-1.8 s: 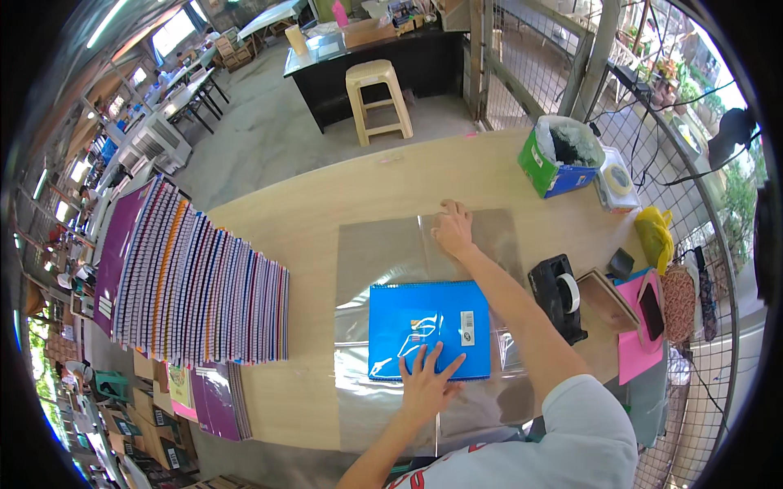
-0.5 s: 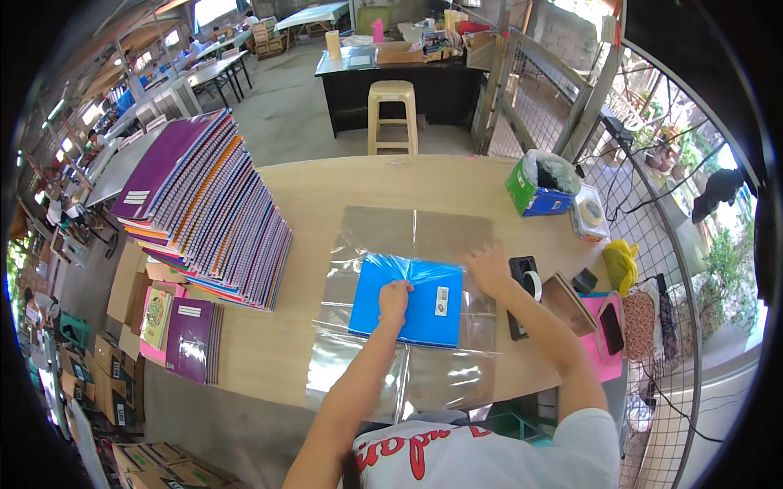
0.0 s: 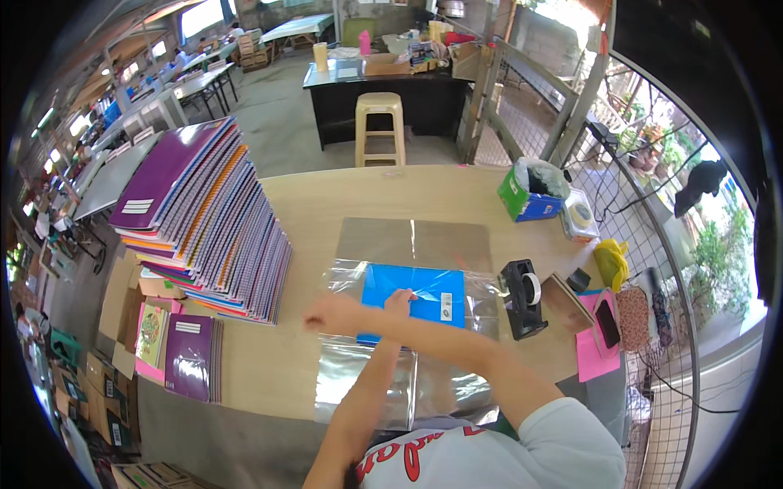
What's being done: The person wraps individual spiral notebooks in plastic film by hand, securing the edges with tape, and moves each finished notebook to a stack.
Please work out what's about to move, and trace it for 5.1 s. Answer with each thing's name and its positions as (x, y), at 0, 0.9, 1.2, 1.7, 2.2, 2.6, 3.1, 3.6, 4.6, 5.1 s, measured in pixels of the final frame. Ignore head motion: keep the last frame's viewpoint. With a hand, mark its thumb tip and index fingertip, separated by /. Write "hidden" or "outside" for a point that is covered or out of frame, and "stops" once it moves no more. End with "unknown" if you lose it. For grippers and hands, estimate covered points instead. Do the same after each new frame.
bundle of blue spiral notebooks: (414, 303) (414, 303) (414, 303) (414, 303) (414, 303) (414, 303) (414, 303) (414, 303) (435, 306) (441, 325)
clear plastic film sheet: (410, 311) (420, 314) (417, 318) (418, 317) (421, 314) (413, 311) (419, 311) (421, 313) (432, 308) (441, 320)
left hand: (414, 289)/(417, 293) (426, 325)/(415, 308) (431, 327)/(403, 301) (426, 322)/(403, 299) (411, 355)/(405, 312) (399, 357)/(407, 319) (396, 354)/(404, 317) (409, 355)/(411, 317) (432, 361)/(388, 330) (418, 333)/(374, 296)
right hand: (341, 305)/(330, 291) (420, 300)/(418, 292) (412, 314)/(413, 306) (412, 317)/(412, 314) (406, 353)/(416, 313) (507, 332)/(512, 322) (538, 339)/(535, 344) (414, 325)/(444, 290) (465, 308)/(478, 262) (468, 348)/(488, 304)

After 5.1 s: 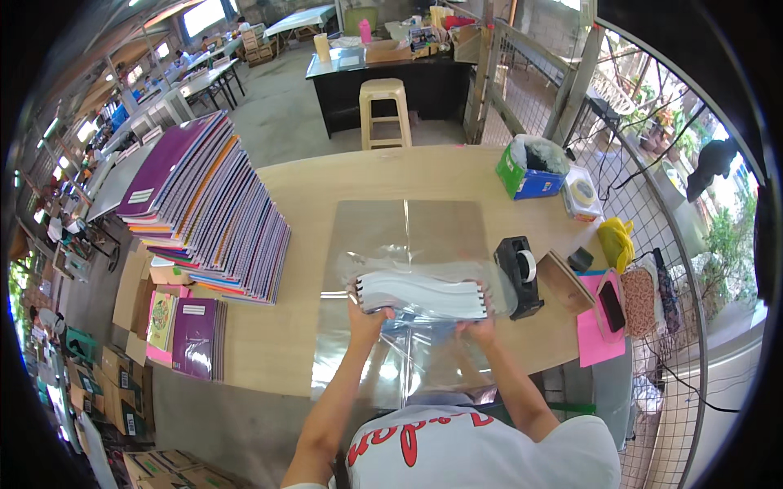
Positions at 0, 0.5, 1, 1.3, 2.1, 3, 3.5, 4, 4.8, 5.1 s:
left hand: (395, 310)/(354, 276) (411, 334)/(359, 299) (391, 352)/(397, 310) (373, 356)/(405, 304) (436, 384)/(439, 313) (429, 372)/(428, 312) (432, 356)/(429, 309) (392, 344)/(402, 317) (394, 314)/(385, 307) (392, 295)/(383, 287)
right hand: (451, 326)/(472, 282) (431, 334)/(449, 272) (516, 225)/(512, 208) (487, 279)/(483, 280) (411, 242)/(409, 225) (527, 316)/(524, 321) (436, 297)/(466, 225) (469, 330)/(467, 268) (459, 303)/(465, 295) (451, 283)/(459, 276)

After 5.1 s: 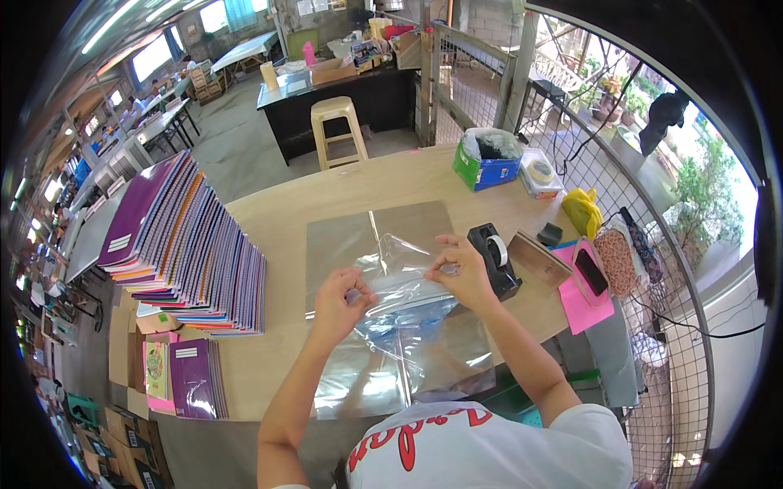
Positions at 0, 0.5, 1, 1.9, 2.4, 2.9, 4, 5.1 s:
bundle of blue spiral notebooks: (406, 302) (398, 295) (413, 302) (408, 298) (411, 290) (407, 290) (400, 287) (407, 281)
clear plastic film sheet: (404, 291) (398, 283) (409, 298) (406, 299) (413, 291) (409, 292) (400, 289) (414, 276)
left hand: (375, 298)/(365, 292) (375, 291)/(367, 274) (374, 303)/(376, 298) (377, 314)/(382, 272) (393, 311)/(401, 297) (392, 308)/(399, 292) (389, 300)/(397, 283) (366, 335)/(296, 262)
right hand: (428, 276)/(435, 269) (427, 271)/(433, 256) (434, 279)/(427, 269) (424, 315)/(412, 314) (513, 268)/(518, 264) (506, 305)/(502, 311) (410, 306)/(414, 320) (435, 315)/(419, 293)

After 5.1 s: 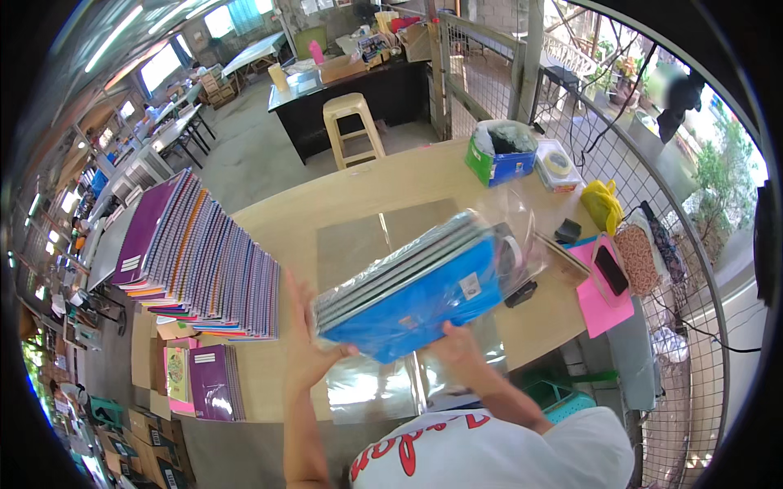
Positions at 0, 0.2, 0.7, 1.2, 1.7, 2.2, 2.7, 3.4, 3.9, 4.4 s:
bundle of blue spiral notebooks: (412, 291) (409, 305) (404, 317) (412, 319) (413, 319) (416, 321) (419, 316) (409, 314) stops
clear plastic film sheet: (420, 286) (409, 302) (401, 310) (408, 313) (413, 312) (412, 316) (418, 311) (409, 307) stops
left hand: (365, 351)/(296, 277) (387, 341)/(334, 288) (319, 341)/(304, 289) (412, 353)/(362, 318) (393, 376)/(391, 326) (405, 391)/(411, 326) (425, 367)/(423, 316) (414, 362)/(405, 316) (411, 350)/(407, 316) (390, 364)/(399, 351)
right hand: (444, 324)/(430, 299) (444, 329)/(446, 294) (474, 321)/(458, 285) (494, 352)/(487, 344) (503, 299)/(487, 291) (425, 321)/(416, 307) (409, 302)/(401, 289) (528, 294)/(528, 299) (415, 300)/(420, 229) (468, 342)/(440, 284)

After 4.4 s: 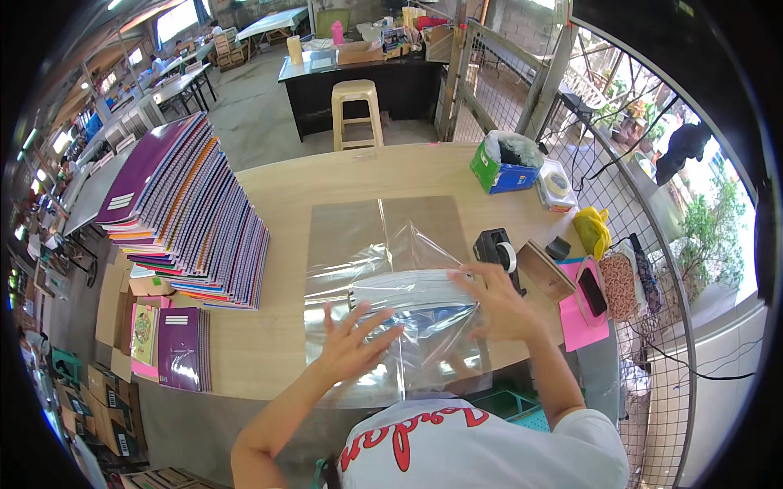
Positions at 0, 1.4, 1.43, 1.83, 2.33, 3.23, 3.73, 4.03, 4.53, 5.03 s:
bundle of blue spiral notebooks: (414, 301) (422, 300) (424, 299) (419, 298) (415, 298) (418, 291) (419, 289) (421, 291) (425, 293) (430, 286)
clear plastic film sheet: (414, 295) (423, 294) (425, 293) (417, 291) (416, 288) (418, 280) (419, 274) (420, 280) stops
left hand: (382, 347)/(398, 334) (388, 322)/(389, 310) (389, 322)/(390, 311) (389, 314)/(388, 305) (380, 308)/(376, 302) (379, 283)/(372, 285) (388, 270)/(379, 255) (386, 272)/(387, 263) (385, 278)/(389, 269) (380, 281)/(384, 274)
right hand: (466, 334)/(452, 272) (460, 309)/(468, 292) (459, 311)/(466, 293) (438, 315)/(442, 297) (453, 292)/(455, 286) (454, 267)/(461, 266) (449, 264)/(446, 253) (450, 261)/(448, 252) (444, 274)/(443, 259) (436, 298)/(431, 292)

